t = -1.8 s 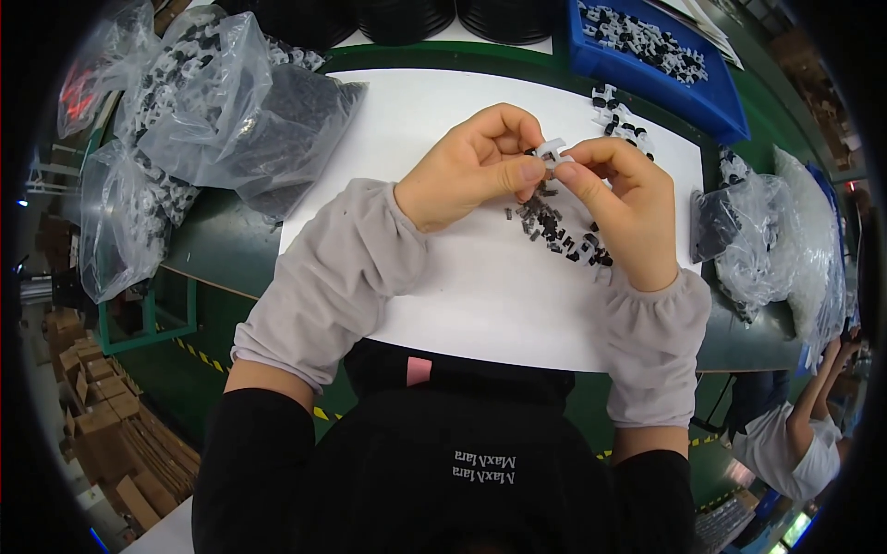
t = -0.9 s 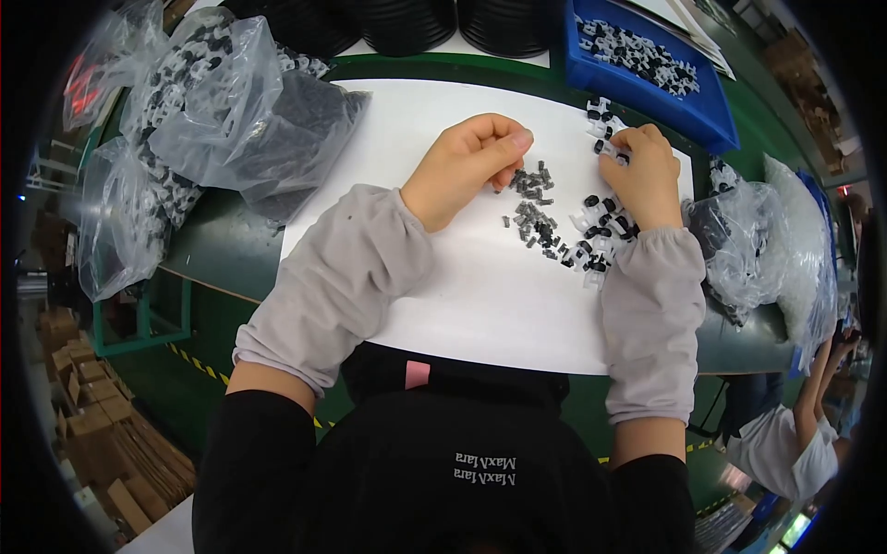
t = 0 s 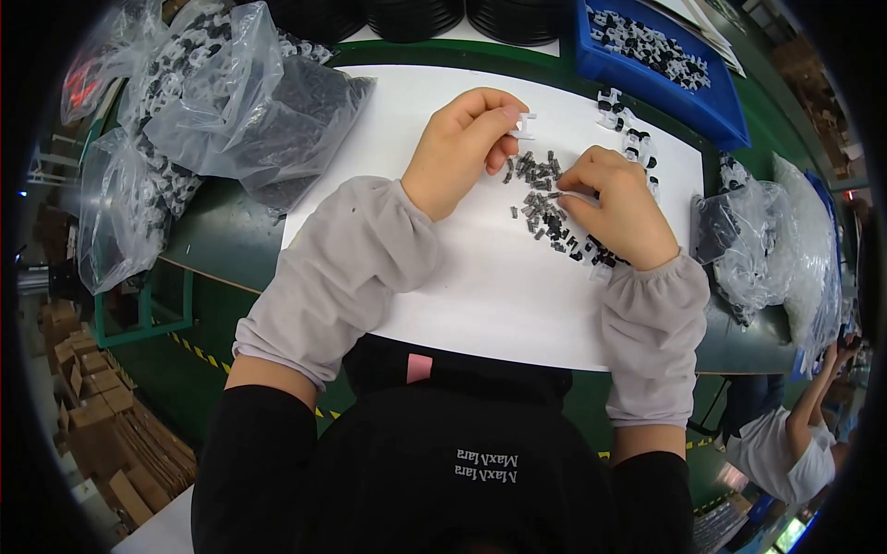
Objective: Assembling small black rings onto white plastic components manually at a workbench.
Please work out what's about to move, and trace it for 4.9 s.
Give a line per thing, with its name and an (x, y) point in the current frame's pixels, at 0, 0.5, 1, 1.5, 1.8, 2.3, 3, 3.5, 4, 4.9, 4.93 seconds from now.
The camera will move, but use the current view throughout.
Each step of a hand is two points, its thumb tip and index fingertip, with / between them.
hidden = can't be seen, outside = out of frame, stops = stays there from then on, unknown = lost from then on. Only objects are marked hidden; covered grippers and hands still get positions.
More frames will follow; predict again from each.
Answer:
white plastic component with black wheels: (523, 126) (537, 165) (534, 158) (558, 146) (557, 147) (551, 140) (541, 135) (538, 128) (546, 145) (553, 152) (555, 152)
small gray pin: (556, 194) (559, 170) (570, 161) (561, 152) (556, 154) hidden hidden hidden hidden hidden hidden
left hand: (513, 107)/(523, 115) (548, 174)/(544, 172) (537, 143)/(540, 159) (539, 134)/(553, 148) (539, 133)/(556, 148) (532, 129)/(547, 144) (538, 143)/(549, 148) (535, 132)/(538, 143) (539, 151)/(546, 159) (549, 173)/(546, 150) (550, 172)/(547, 148)
right hand: (572, 195)/(573, 188) (572, 180)/(573, 176) (578, 174)/(581, 162) (572, 168)/(576, 155) (571, 169)/(572, 156) (560, 179)/(556, 151) (587, 187)/(555, 152) (565, 247)/(565, 239) (581, 193)/(579, 186) (573, 172)/(590, 161) (575, 171)/(590, 157)

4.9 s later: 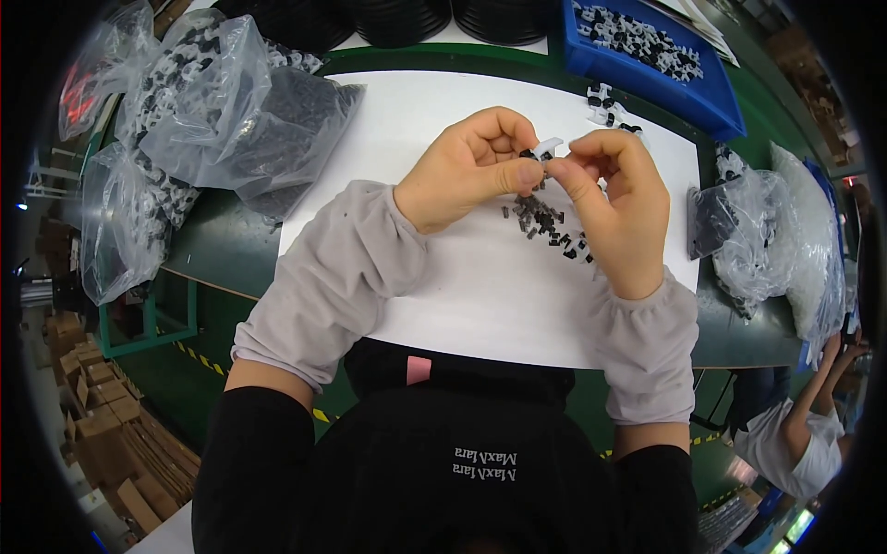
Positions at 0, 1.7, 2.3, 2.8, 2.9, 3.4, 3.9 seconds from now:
white plastic component with black wheels: hidden (550, 157) (530, 130) (525, 158) (527, 162) (528, 184) (540, 147)
small gray pin: hidden hidden (559, 176) (552, 165) (553, 163) (547, 156) (560, 149)
left hand: (537, 170)/(535, 147) (546, 161)/(540, 159) (511, 117)/(526, 130) (536, 170)/(535, 157) (539, 175)/(538, 161) (537, 156)/(533, 161) (519, 127)/(538, 147)
right hand: (564, 168)/(578, 154) (562, 179)/(565, 156) (572, 181)/(574, 173) (562, 172)/(562, 172) (560, 171)/(558, 173) (557, 162)/(555, 161) (571, 162)/(572, 147)

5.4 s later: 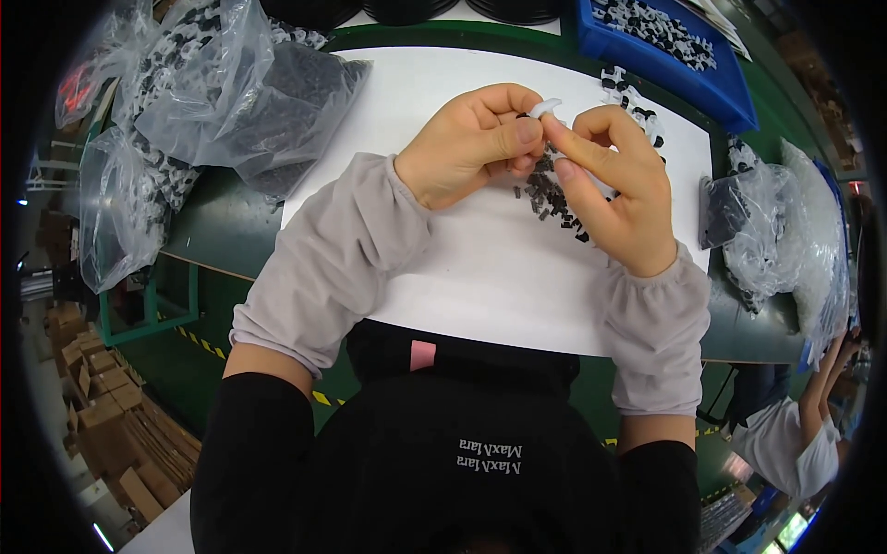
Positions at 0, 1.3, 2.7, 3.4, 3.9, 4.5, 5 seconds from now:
white plastic component with black wheels: (542, 109) (540, 114) (557, 132) (660, 52) hidden hidden hidden
white plastic component with black wheels: hidden hidden hidden hidden (695, 135) (692, 100) hidden
left hand: (533, 121)/(549, 122) (537, 122)/(546, 128) (557, 154)/(542, 131) (519, 79)/(534, 96) (531, 94)/(535, 108) (537, 99)/(537, 113) (541, 109)/(546, 110)
right hand: (571, 171)/(550, 124) (594, 153)/(589, 140) (576, 157)/(597, 157) (703, 75)/(693, 60) (704, 126)/(706, 117) (689, 104)/(699, 81) (616, 116)/(623, 103)

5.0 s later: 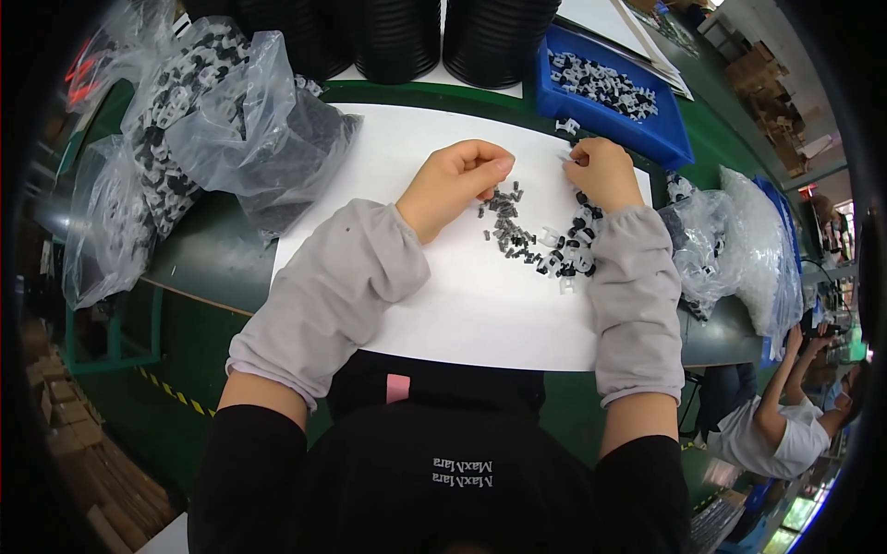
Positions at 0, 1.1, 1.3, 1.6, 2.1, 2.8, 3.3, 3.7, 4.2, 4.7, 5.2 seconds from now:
white plastic component with black wheels: (571, 155) (483, 151) (482, 178) (502, 168) (534, 167) (538, 165) (529, 167) (525, 164) (524, 167) (539, 176) (542, 179)
left hand: (505, 164)/(508, 165) (472, 141)/(482, 148) (485, 156)/(493, 162) (491, 158)/(509, 162) (507, 167)/(527, 176) (503, 167)/(516, 176) (505, 171)/(512, 175) (504, 162)/(512, 175) (506, 169)/(511, 179) (515, 191)/(513, 186) (519, 199)/(512, 186)
right hand: (565, 165)/(571, 153) (529, 188)/(524, 182) (536, 184)/(532, 176) (535, 190)/(535, 179) (532, 188)/(536, 177) (528, 199)/(529, 178) (538, 204)/(520, 177) (544, 236)/(546, 226) (541, 228)/(538, 219) (538, 203)/(545, 187) (537, 202)/(544, 195)

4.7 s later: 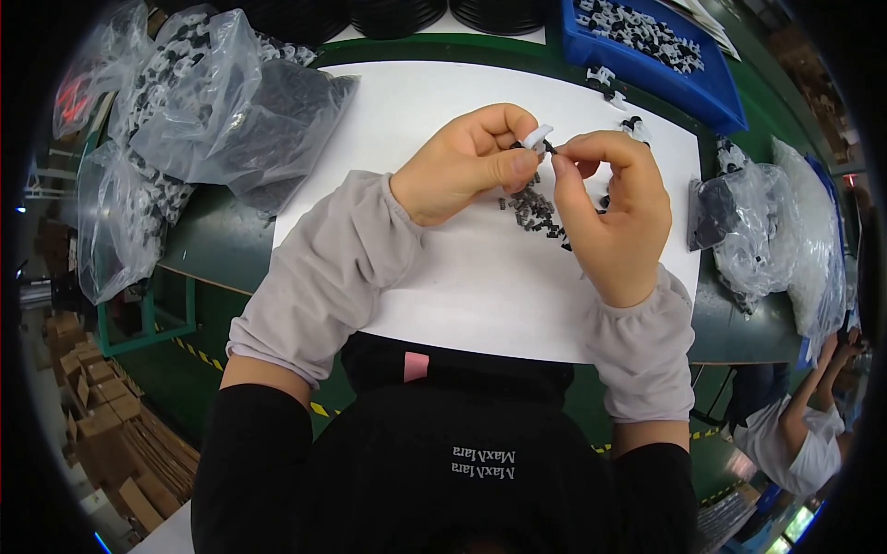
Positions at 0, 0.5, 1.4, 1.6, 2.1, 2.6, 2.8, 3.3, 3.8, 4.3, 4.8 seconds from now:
white plastic component with black wheels: hidden hidden (614, 97) (618, 100) (562, 107) (496, 114) (492, 114) (516, 150) (519, 142) (541, 130) (529, 112)
small gray pin: hidden hidden hidden hidden hidden hidden (529, 163) (543, 151) (551, 138) (536, 140) hidden
left hand: (531, 154)/(533, 147) (538, 164)/(533, 146) (494, 87)/(515, 107) (507, 94)/(521, 115) (525, 121)/(533, 131) (473, 100)/(502, 107) (476, 99)/(501, 108) (532, 158)/(535, 147) (522, 133)/(521, 147) (519, 119)/(537, 134) (505, 103)/(531, 121)
right hand: (564, 168)/(571, 149) (563, 168)/(569, 159) (669, 83)/(663, 73) (628, 102)/(638, 90) (579, 119)/(589, 94) (553, 170)/(549, 161) (549, 170)/(545, 163) (555, 163)/(557, 157) (561, 152)/(559, 136) (553, 150)/(554, 136) (533, 168)/(527, 120)

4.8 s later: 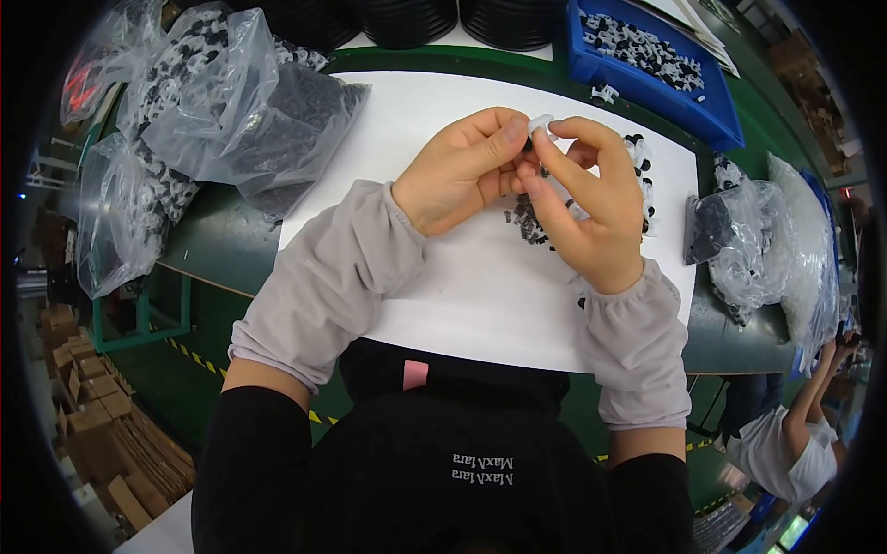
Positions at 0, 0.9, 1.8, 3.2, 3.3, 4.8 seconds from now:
white plastic component with black wheels: (539, 129) (529, 128) (536, 137) (548, 148) (550, 148) hidden
left hand: (516, 119)/(539, 136) (520, 127)/(521, 148) (529, 139)/(534, 151) (538, 157)/(528, 146) (538, 155)/(528, 145) (541, 151)/(551, 138)
right hand: (540, 182)/(537, 137) (567, 230)/(565, 225) (551, 220)/(553, 211) (573, 164)/(577, 155) (574, 163)/(577, 155) (564, 148)/(557, 135)

